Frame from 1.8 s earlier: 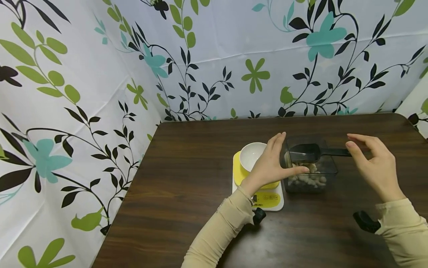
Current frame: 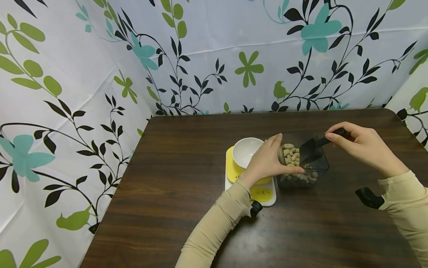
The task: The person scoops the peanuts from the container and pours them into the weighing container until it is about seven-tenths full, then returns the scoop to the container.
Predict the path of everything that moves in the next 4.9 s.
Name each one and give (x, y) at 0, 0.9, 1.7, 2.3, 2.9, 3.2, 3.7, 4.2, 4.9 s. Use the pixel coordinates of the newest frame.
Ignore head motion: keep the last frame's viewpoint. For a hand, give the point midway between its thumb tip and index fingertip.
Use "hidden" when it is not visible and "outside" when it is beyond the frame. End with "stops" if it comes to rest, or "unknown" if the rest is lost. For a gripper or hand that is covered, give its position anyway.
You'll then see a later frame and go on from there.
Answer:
black plastic scoop: (317, 146) (314, 152) (312, 153) (311, 154) (310, 151) (309, 154) (310, 152) (310, 152) (314, 150)
right hand: (322, 136) (321, 140) (321, 143) (320, 145) (322, 143) (321, 146) (323, 144) (324, 144) (333, 143)

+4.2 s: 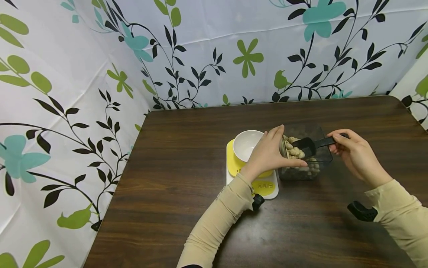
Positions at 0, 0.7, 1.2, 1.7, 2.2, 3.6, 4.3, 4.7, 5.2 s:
black plastic scoop: (313, 145) (317, 143) (319, 142) (321, 142) (320, 133) (277, 133) (273, 136) stops
scoopful of peanuts: (294, 150) (297, 146) (300, 143) (301, 144) (300, 137) (264, 140) (260, 148) (254, 151) (254, 151)
right hand: (327, 136) (336, 135) (342, 136) (344, 135) (342, 125) (292, 121) (286, 123) stops

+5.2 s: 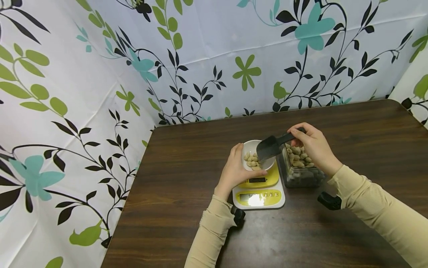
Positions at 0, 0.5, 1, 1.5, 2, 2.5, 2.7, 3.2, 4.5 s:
black plastic scoop: (274, 145) (285, 133) (322, 129) (323, 139) (315, 146) (314, 148) (313, 149) (313, 148) (318, 147)
left hand: (250, 156) (261, 145) (286, 145) (291, 148) stops
right hand: (286, 131) (300, 119) (341, 111) (333, 125) (318, 139) (321, 136) (321, 139) (323, 137) (334, 138)

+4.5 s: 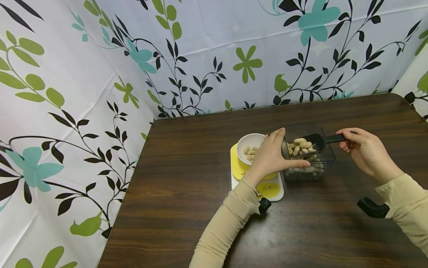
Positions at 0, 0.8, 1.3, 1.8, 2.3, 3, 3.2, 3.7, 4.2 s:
black plastic scoop: (318, 141) (320, 142) (320, 135) (301, 132) (284, 129) (280, 133) (279, 134) (279, 134) (284, 126)
scoopful of peanuts: (301, 146) (306, 143) (305, 137) (286, 135) (270, 133) (268, 138) (267, 141) (255, 150) (255, 150)
right hand: (335, 133) (342, 136) (342, 127) unknown

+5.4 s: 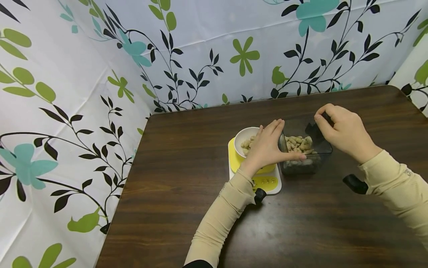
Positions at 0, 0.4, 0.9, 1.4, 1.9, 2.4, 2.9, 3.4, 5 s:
black plastic scoop: (318, 130) (316, 134) (315, 139) (315, 141) (311, 141) (311, 140) (311, 139) (313, 139) hidden
right hand: (313, 117) (310, 121) (322, 125) (321, 128) (321, 130) (324, 128) (325, 128) (328, 128) unknown

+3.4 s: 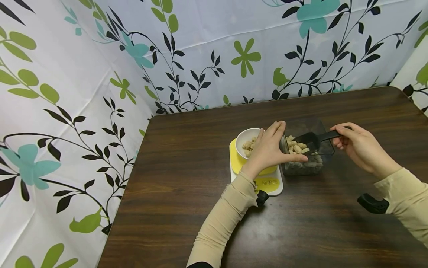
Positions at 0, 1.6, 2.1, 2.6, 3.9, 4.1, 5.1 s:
black plastic scoop: (314, 140) hidden hidden (318, 130) (277, 127) (276, 127) (277, 131)
scoopful of peanuts: (297, 146) hidden hidden (302, 132) (263, 132) (263, 132) (259, 142)

